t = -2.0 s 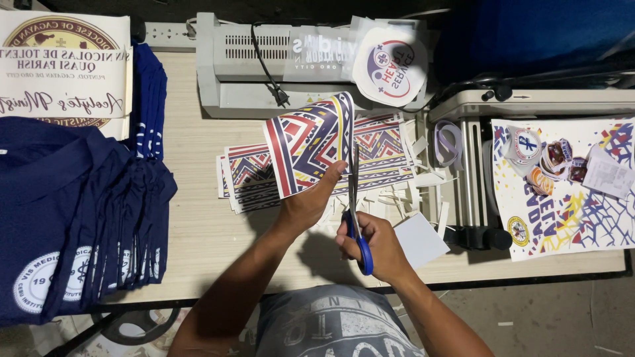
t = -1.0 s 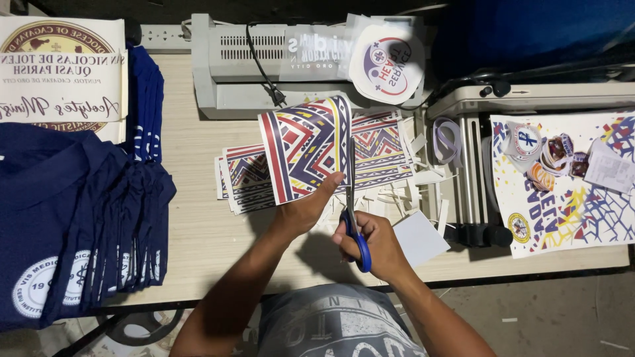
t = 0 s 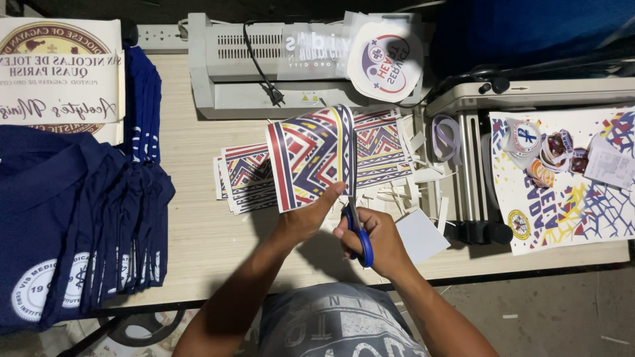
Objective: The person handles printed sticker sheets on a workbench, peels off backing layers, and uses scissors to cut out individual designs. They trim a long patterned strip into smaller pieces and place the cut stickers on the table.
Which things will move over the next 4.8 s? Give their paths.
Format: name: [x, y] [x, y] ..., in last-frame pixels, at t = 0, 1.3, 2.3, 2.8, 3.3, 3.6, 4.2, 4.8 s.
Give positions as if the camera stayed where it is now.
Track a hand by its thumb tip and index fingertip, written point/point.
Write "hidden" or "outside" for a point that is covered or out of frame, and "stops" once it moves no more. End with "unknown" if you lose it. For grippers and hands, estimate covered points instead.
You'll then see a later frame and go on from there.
blue-handled scissors: [353, 206] [364, 227] [368, 246] [365, 244] [365, 238] [363, 237] [367, 243] [367, 242]
long zigzag-patterned printed strip: [312, 155] [319, 168] [319, 185] stops
left hand: [339, 188]/[338, 178] [311, 166]/[307, 145] [315, 199]/[308, 170] [315, 201]/[307, 171] [315, 208]/[308, 178] [295, 196]/[302, 167] [314, 184]/[306, 159] [311, 191]/[305, 167]
right hand: [336, 230]/[341, 235] [345, 236]/[348, 239] [346, 251]/[344, 242] stops

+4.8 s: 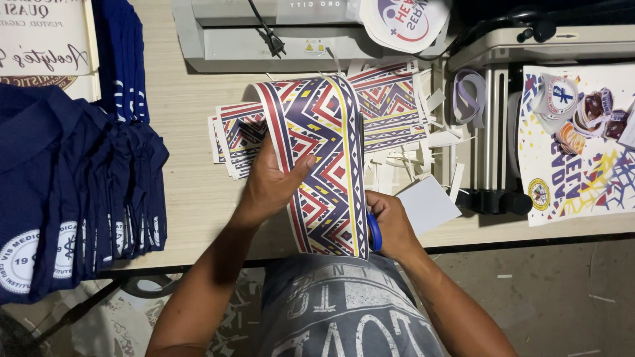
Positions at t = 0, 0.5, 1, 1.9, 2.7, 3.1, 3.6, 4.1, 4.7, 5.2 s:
blue-handled scissors: [370, 213] [369, 209] [370, 207] [371, 206] [372, 206] [374, 199] [373, 199] [371, 208] stops
long zigzag-patterned printed strip: [319, 154] [322, 156] [324, 155] [327, 144] [324, 149] [328, 146] [327, 146] [325, 138] [319, 119] [317, 119]
left hand: [311, 159]/[304, 130] [314, 166]/[308, 136] [315, 169]/[310, 137] [316, 148]/[305, 108] [316, 156]/[299, 115] [319, 165]/[308, 125] [318, 166]/[308, 124] [316, 120]/[309, 96] [315, 140]/[311, 116] [315, 138]/[311, 115]
right hand: [344, 219]/[340, 204] [344, 218]/[343, 202] [344, 212]/[342, 200] [345, 214]/[342, 196] [345, 212]/[343, 199] [346, 205]/[343, 190] [344, 207]/[344, 192] [344, 211]/[341, 196] stops

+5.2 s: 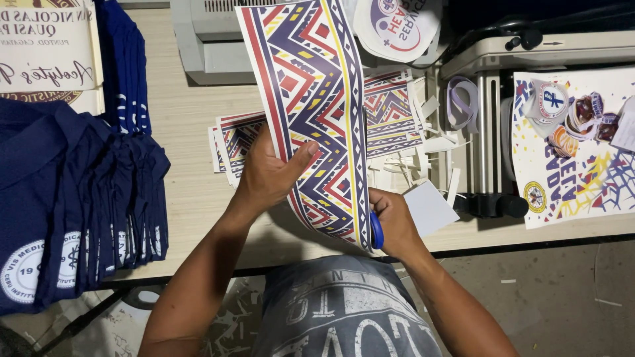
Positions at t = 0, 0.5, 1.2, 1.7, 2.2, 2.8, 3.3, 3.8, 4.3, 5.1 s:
blue-handled scissors: [372, 212] [375, 206] [376, 201] [376, 199] [376, 204] [379, 204] [378, 201] [381, 193] [385, 181] [389, 164]
long zigzag-patterned printed strip: [316, 127] [319, 128] [325, 130] [324, 130] [328, 134] [332, 141] [332, 143] [336, 145] [340, 150] [334, 146]
left hand: [313, 145]/[310, 123] [319, 157]/[318, 137] [323, 164]/[323, 142] [325, 167]/[324, 143] [314, 132]/[305, 101] [314, 151]/[309, 127] [316, 154]/[311, 131] [319, 157]/[316, 131] [325, 164]/[320, 138] [321, 158]/[319, 134]
right hand: [344, 220]/[342, 203] [345, 215]/[343, 197] [349, 205]/[346, 192] [349, 207]/[347, 188] [347, 209]/[347, 189] [347, 213]/[346, 190] [349, 210]/[349, 189] [350, 202]/[349, 182] [359, 196]/[354, 173] [365, 182]/[365, 171]

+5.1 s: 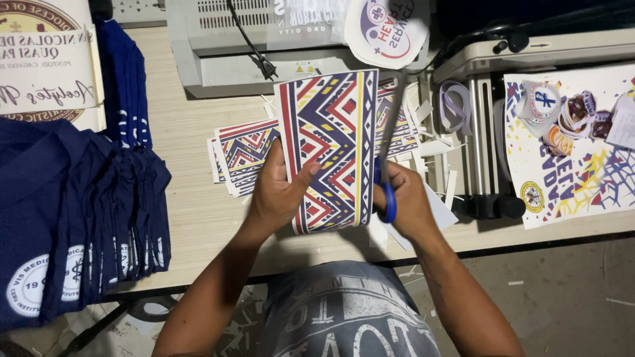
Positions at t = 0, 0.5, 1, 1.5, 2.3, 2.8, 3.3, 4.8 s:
blue-handled scissors: [384, 169] [404, 128] [387, 146] [389, 148] [345, 198] [348, 195] [348, 194] [345, 200]
long zigzag-patterned printed strip: [328, 153] [332, 177] [344, 133] [321, 134] [293, 112] [297, 116] [296, 115] [293, 121]
left hand: [316, 165]/[313, 141] [319, 168]/[323, 152] [322, 166]/[325, 143] [317, 198]/[319, 158] [317, 138]/[321, 133] [321, 142]/[326, 136] [319, 143]/[325, 137] [316, 150]/[317, 143]
right hand: [361, 187]/[361, 176] [389, 160]/[392, 145] [350, 173]/[350, 173] [361, 166]/[363, 162] [331, 228]/[335, 219] [332, 223]/[336, 216] [333, 222]/[337, 217] [331, 227]/[336, 226]

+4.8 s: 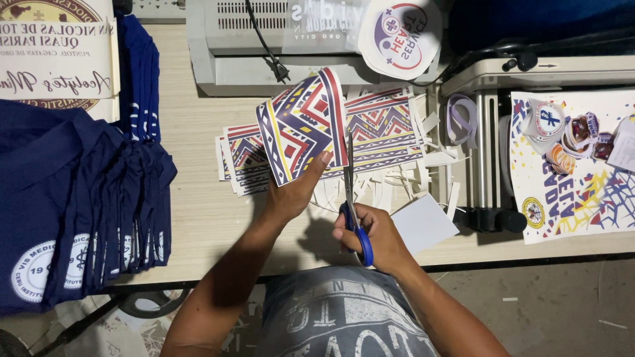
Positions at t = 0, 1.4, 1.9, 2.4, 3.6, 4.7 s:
blue-handled scissors: [350, 206] [356, 202] [363, 206] [359, 196] [365, 217] [367, 215]
long zigzag-patterned printed strip: [304, 126] [315, 143] [321, 150] [312, 142] [319, 156] [322, 161]
left hand: [325, 156]/[326, 149] [334, 180]/[336, 178] [338, 193]/[340, 185] [283, 179]/[305, 157] [315, 160]/[306, 133] [316, 168]/[310, 142]
right hand: [335, 233]/[340, 232] [338, 221]/[342, 225] [343, 214]/[345, 222] [344, 213]/[348, 220] [344, 224]/[339, 211] [340, 225]/[340, 208]

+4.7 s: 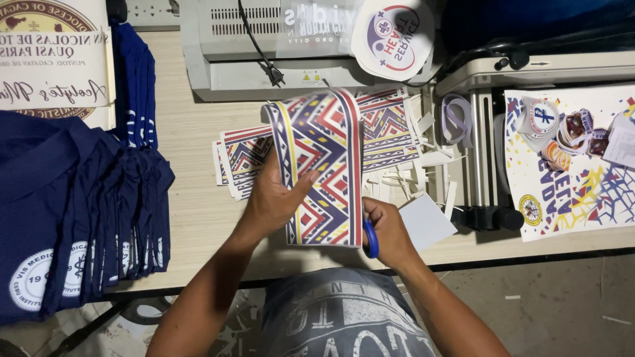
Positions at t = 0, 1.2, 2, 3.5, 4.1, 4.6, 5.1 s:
left hand: [314, 173]/[308, 147] [314, 136]/[306, 118] [316, 161]/[305, 136] [265, 131]/[300, 115] [319, 150]/[303, 118] [314, 157]/[303, 130] [317, 160]/[305, 131]

